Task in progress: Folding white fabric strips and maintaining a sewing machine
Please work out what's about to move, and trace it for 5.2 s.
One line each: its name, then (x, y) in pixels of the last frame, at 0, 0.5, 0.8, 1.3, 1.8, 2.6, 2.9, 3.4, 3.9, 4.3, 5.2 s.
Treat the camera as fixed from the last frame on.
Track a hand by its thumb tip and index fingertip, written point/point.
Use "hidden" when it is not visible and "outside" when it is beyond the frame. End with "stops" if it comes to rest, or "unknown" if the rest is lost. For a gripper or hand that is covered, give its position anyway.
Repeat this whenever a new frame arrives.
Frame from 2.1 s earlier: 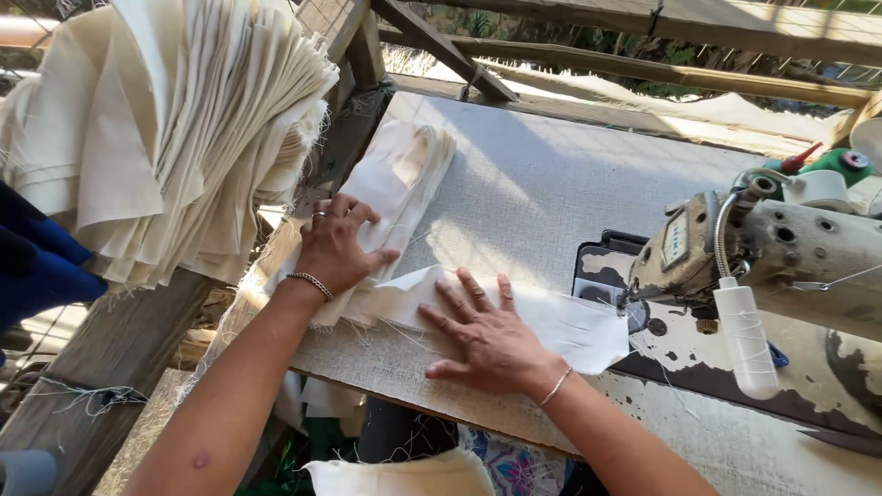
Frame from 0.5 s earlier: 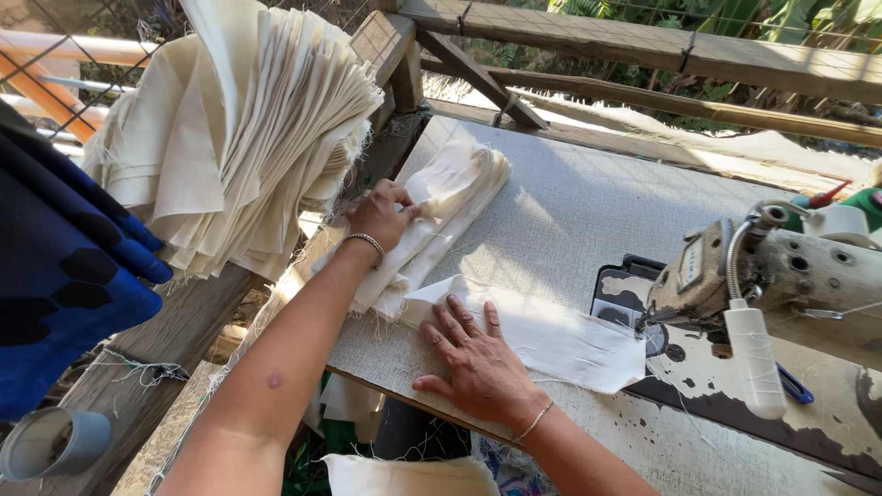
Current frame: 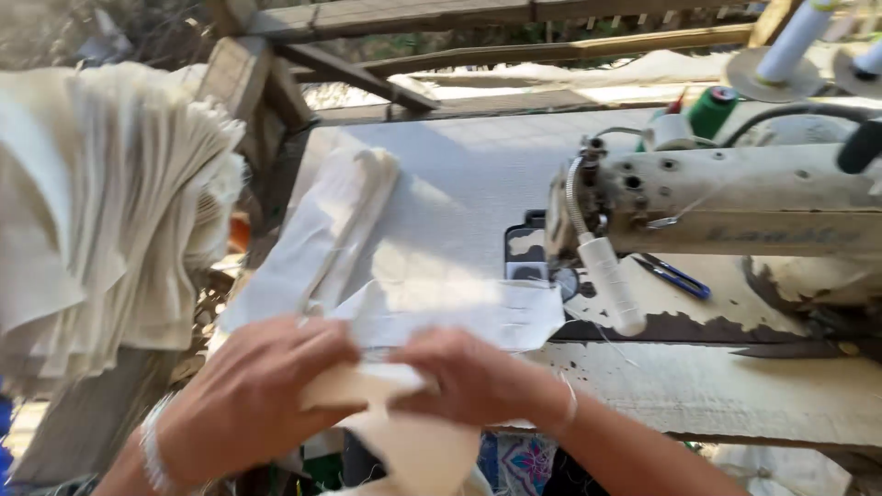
white fabric strip: (448, 313) (448, 313) (448, 313) (448, 313) (448, 313) (448, 313) (448, 313) (448, 313) (409, 289) (401, 294) (394, 294)
white fabric strip: (407, 427) (394, 329) (413, 332) (410, 333) (413, 339) (420, 336) stops
left hand: (353, 399)/(359, 357) (511, 315)/(524, 290) (536, 292)/(524, 295) (534, 284)/(524, 292) (537, 296)/(525, 304) (537, 286)/(530, 293) (536, 284)/(531, 290) (538, 283)/(533, 290) (544, 342)/(547, 340) stops
right hand: (390, 404)/(399, 385) (516, 319)/(519, 325) (549, 348)/(550, 323) (554, 371)/(555, 350) (550, 386)/(544, 370) (556, 391)/(550, 351) (555, 390)/(549, 352) (555, 388)/(553, 350) (610, 367)/(609, 334) (762, 322)/(844, 297) (599, 348)/(594, 330)

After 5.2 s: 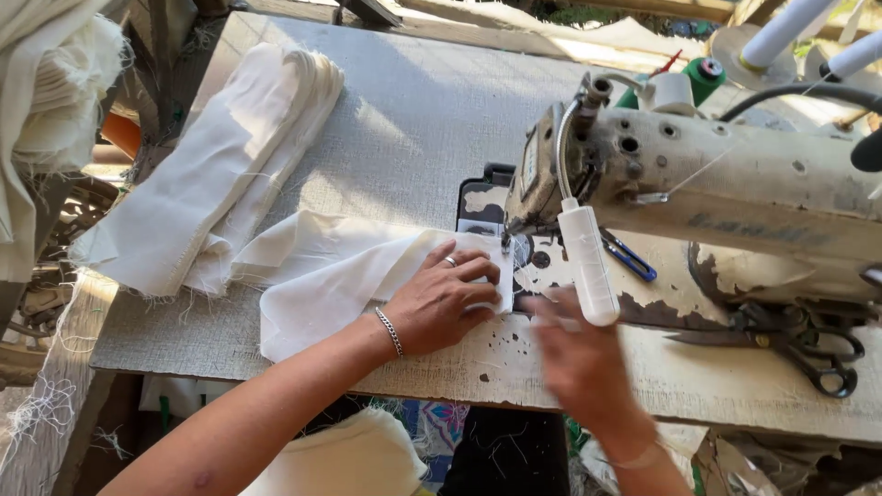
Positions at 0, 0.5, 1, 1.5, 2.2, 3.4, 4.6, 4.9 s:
white fabric strip: (331, 241) (326, 241) (338, 208) (345, 182) (345, 169) (377, 198) stops
white fabric strip: (361, 285) (356, 285) (365, 245) (369, 223) (367, 212) (456, 267) (461, 258) (462, 250)
left hand: (495, 313)/(489, 310) (489, 313)/(489, 311) (481, 288)/(496, 280) (484, 266)/(500, 253) (489, 258)/(502, 247) (459, 309)/(461, 336) (478, 400)/(514, 319) (495, 348)/(499, 297)
right hand: (550, 324)/(548, 305) (516, 333)/(504, 307) (544, 301)/(501, 271) (740, 301)/(788, 301) (737, 300)/(788, 305) (444, 408)/(474, 327) (544, 321)/(545, 294) (495, 335)/(504, 317)

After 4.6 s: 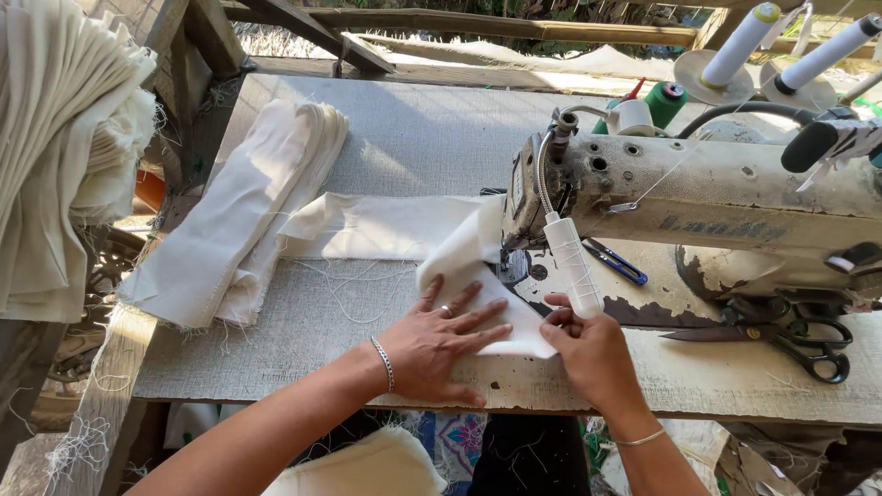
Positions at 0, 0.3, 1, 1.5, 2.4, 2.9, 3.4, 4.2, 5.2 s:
white fabric strip: (462, 276) (462, 268) (459, 260) (456, 259) (473, 237) stops
white fabric strip: (227, 220) (227, 220) (227, 220) (227, 220) (242, 195) (238, 218) (437, 468) (442, 432) (370, 299)
left hand: (487, 404)/(515, 327) (499, 354)/(499, 309) (497, 331)/(499, 286) (502, 326)/(501, 285) (243, 236)/(229, 234) (267, 264)/(258, 266) (397, 482)/(400, 465) (450, 386)/(452, 390) (465, 274)/(477, 276)
right hand: (544, 328)/(543, 303) (498, 344)/(506, 326) (498, 355)/(500, 321) (506, 321)/(503, 289) (517, 307)/(515, 280) (451, 360)/(472, 311) (420, 495)/(390, 448) (478, 456)/(463, 427) (504, 339)/(501, 329)

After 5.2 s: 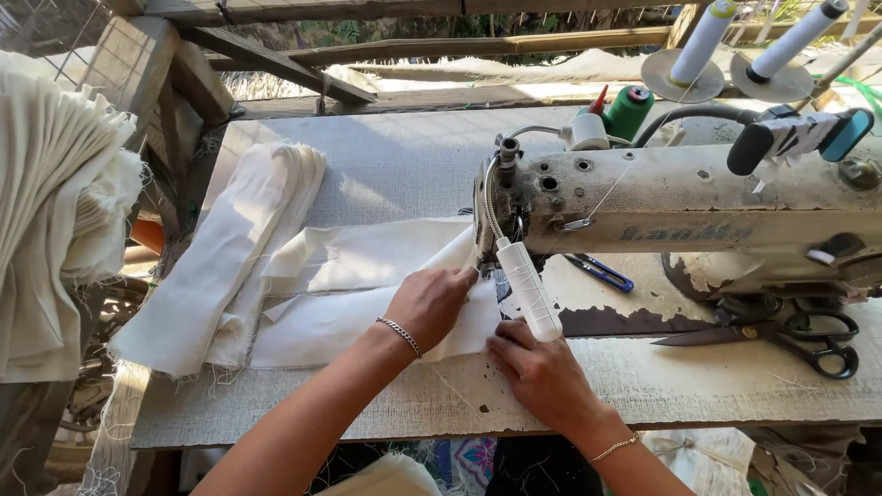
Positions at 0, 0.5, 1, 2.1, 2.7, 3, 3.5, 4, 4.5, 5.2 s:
left hand: (450, 291)/(461, 292) (453, 300)/(465, 301) (455, 296)/(461, 304) (476, 345)/(486, 332) (475, 343)/(484, 327) (474, 340)/(482, 326) (479, 334)/(487, 320) (481, 335)/(490, 319) (478, 334)/(487, 319) (465, 333)/(483, 338)
right hand: (491, 354)/(489, 344) (499, 369)/(485, 351) (504, 358)/(487, 343) (521, 364)/(488, 338) (515, 360)/(486, 340) (692, 291)/(724, 282) (731, 295)/(742, 295) (500, 363)/(489, 332) (487, 362)/(489, 328) (493, 366)/(495, 342)

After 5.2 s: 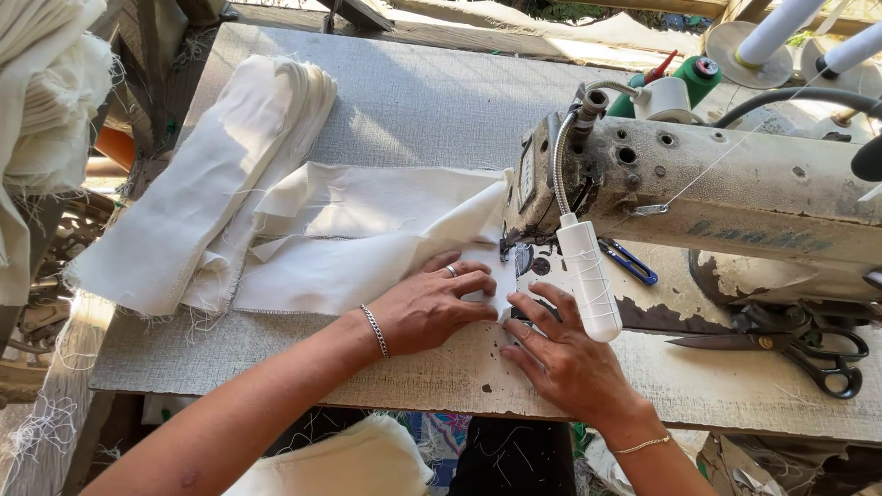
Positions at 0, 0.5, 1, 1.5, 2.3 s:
white fabric strip: (351, 271) (355, 262) (361, 235) (366, 207) (361, 204)
left hand: (476, 310)/(494, 318) (466, 308)/(494, 311) (476, 300)/(493, 293) (482, 269)/(500, 258) (482, 262)/(500, 247)
right hand: (502, 350)/(507, 324) (503, 350)/(507, 326) (505, 328)/(504, 297) (738, 306)/(804, 292) (761, 313)/(806, 300)

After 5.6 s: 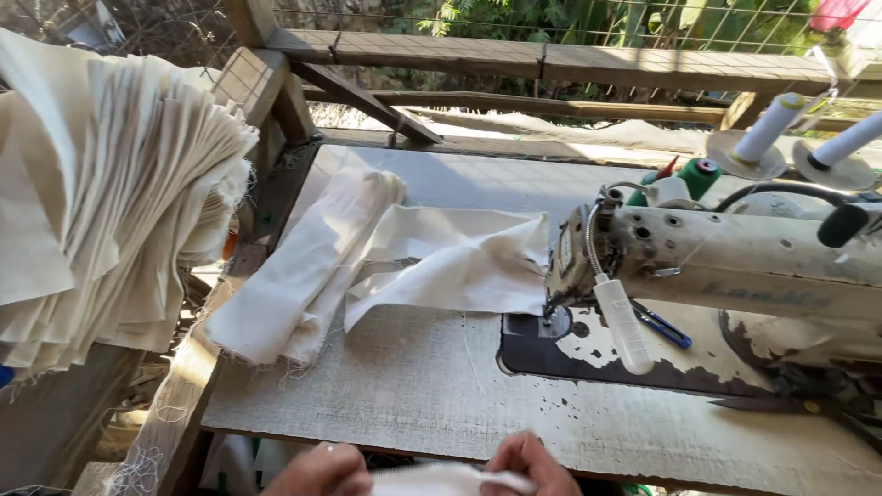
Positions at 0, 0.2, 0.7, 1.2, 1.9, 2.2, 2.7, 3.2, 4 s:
white fabric strip: (434, 481) (457, 436) (468, 348) (452, 346) (445, 347) (442, 344) (498, 358) stops
white fabric strip: (292, 269) (292, 269) (292, 269) (292, 269) (311, 248) (308, 246) outside (452, 395) (451, 354)
left hand: (373, 480)/(351, 486) (427, 385)/(399, 382) (481, 391)/(488, 358) (457, 398)/(463, 365) (315, 279)/(300, 272) (300, 263)/(292, 270) outside (413, 331)/(419, 329) (558, 328)/(550, 323)
right hand: (476, 486)/(495, 473) (530, 421)/(543, 384) (554, 358)/(560, 347) (554, 354)/(559, 336) (557, 353)/(565, 320) (559, 352)/(568, 325) outside (558, 435)/(547, 399) (577, 395)/(558, 366)

